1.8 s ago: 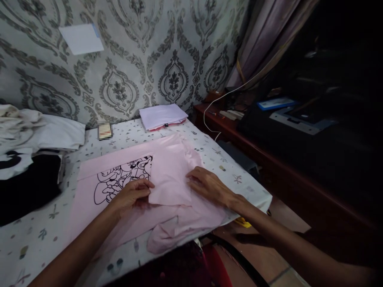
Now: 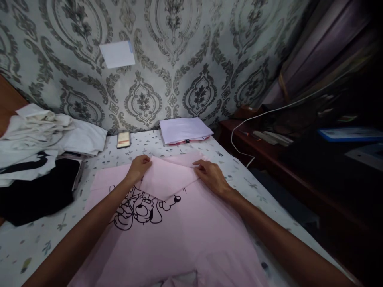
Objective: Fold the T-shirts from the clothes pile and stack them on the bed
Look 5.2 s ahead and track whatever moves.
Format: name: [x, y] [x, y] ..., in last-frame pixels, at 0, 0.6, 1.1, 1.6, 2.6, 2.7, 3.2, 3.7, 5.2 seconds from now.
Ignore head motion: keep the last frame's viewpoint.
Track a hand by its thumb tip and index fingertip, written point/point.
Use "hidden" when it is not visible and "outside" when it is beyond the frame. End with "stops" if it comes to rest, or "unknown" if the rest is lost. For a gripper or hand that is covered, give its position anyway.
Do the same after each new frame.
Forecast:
pink T-shirt with cartoon print: [165, 222] [165, 220] [158, 222] [154, 225] [152, 227] [154, 226] [145, 194] [152, 190] [162, 182]
left hand: [152, 163]/[151, 164] [152, 163]/[153, 160] [163, 178]/[162, 165] [174, 199]/[181, 186] outside/[75, 279] outside/[72, 280] [87, 206]/[87, 208] [122, 199]/[128, 189] [215, 181]/[216, 183]
right hand: [198, 169]/[192, 165] [198, 171]/[192, 167] [206, 171]/[197, 167] [186, 193]/[185, 174] outside outside [191, 164]/[194, 170] [229, 179]/[221, 178] [236, 196]/[228, 184]

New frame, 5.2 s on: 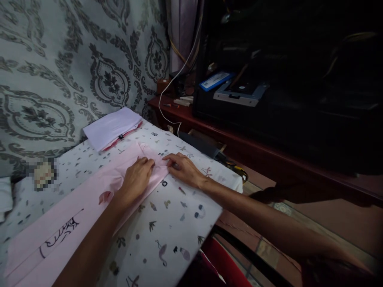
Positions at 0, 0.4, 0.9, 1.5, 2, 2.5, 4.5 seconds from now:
pink T-shirt with cartoon print: [93, 203] [90, 202] [91, 201] [85, 204] [89, 205] [108, 201] [92, 214]
left hand: [150, 166]/[154, 166] [148, 166]/[152, 163] [149, 165]/[150, 163] [149, 162]/[149, 165] [147, 163]/[149, 164] [69, 215]/[73, 205] [25, 286]/[19, 268]
right hand: [170, 168]/[161, 162] [170, 165]/[161, 161] [175, 157]/[168, 156] [165, 171]/[159, 171] [167, 169]/[166, 170] [164, 171]/[165, 172] [167, 170]/[161, 163]

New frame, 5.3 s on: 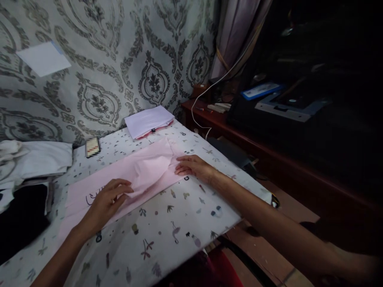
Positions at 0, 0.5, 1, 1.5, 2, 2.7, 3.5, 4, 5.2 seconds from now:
pink T-shirt with cartoon print: [127, 179] [122, 184] [127, 187] [126, 184] [122, 182] [126, 186] stops
left hand: [126, 193]/[132, 193] [144, 203]/[145, 194] [129, 151]/[129, 154] [128, 141]/[128, 144] [153, 197]/[157, 198] [128, 174]/[124, 173] [133, 171]/[129, 173] [134, 172]/[129, 171] [130, 172]/[128, 170]
right hand: [177, 162]/[176, 160] [171, 162]/[170, 162] [169, 164]/[163, 161] [169, 168]/[162, 163] [171, 161]/[169, 154] [166, 160]/[163, 158] [176, 157]/[172, 157] [171, 150]/[167, 151] [168, 150]/[164, 151]

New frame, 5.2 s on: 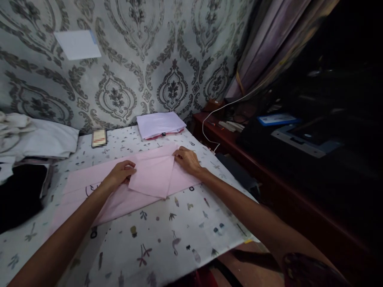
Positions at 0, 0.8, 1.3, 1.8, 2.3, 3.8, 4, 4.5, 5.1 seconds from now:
left hand: [138, 171]/[135, 168] [138, 162]/[138, 159] [154, 178]/[154, 165] [156, 186]/[153, 165] [133, 169]/[130, 175] [160, 176]/[159, 163] [160, 177]/[158, 164] [160, 176]/[159, 163] [127, 172]/[123, 161]
right hand: [177, 157]/[172, 156] [159, 182]/[160, 163] [161, 186]/[164, 161] [163, 191]/[161, 164] [175, 158]/[176, 162] [165, 172]/[166, 159] [179, 161]/[177, 155] [177, 160]/[175, 152] [162, 155]/[163, 149]

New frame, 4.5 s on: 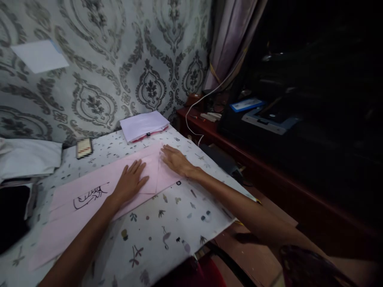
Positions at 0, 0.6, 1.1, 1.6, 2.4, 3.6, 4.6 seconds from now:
pink T-shirt with cartoon print: [117, 188] [126, 185] [126, 184] [119, 186] [127, 183] [130, 180] [138, 177]
left hand: [146, 176]/[145, 164] [112, 178]/[108, 168] [82, 209]/[80, 194] [57, 235]/[57, 214] [51, 193]/[54, 188] [111, 161]/[109, 161] [116, 158]/[115, 161]
right hand: [160, 158]/[159, 151] [147, 155]/[149, 149] [147, 156]/[149, 150] [152, 146]/[151, 144] [46, 259]/[47, 256] [113, 207]/[106, 205] unknown

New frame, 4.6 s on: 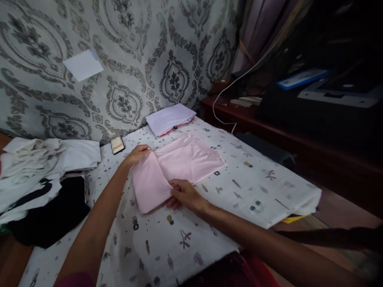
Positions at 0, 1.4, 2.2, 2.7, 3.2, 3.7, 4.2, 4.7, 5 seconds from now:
left hand: [151, 151]/[150, 154] [150, 228]/[160, 220] [142, 230]/[148, 216] [138, 227]/[145, 217] [141, 216]/[139, 219] [135, 220]/[136, 223] [135, 204]/[136, 207] [137, 217]/[139, 218] [139, 217]/[139, 220]

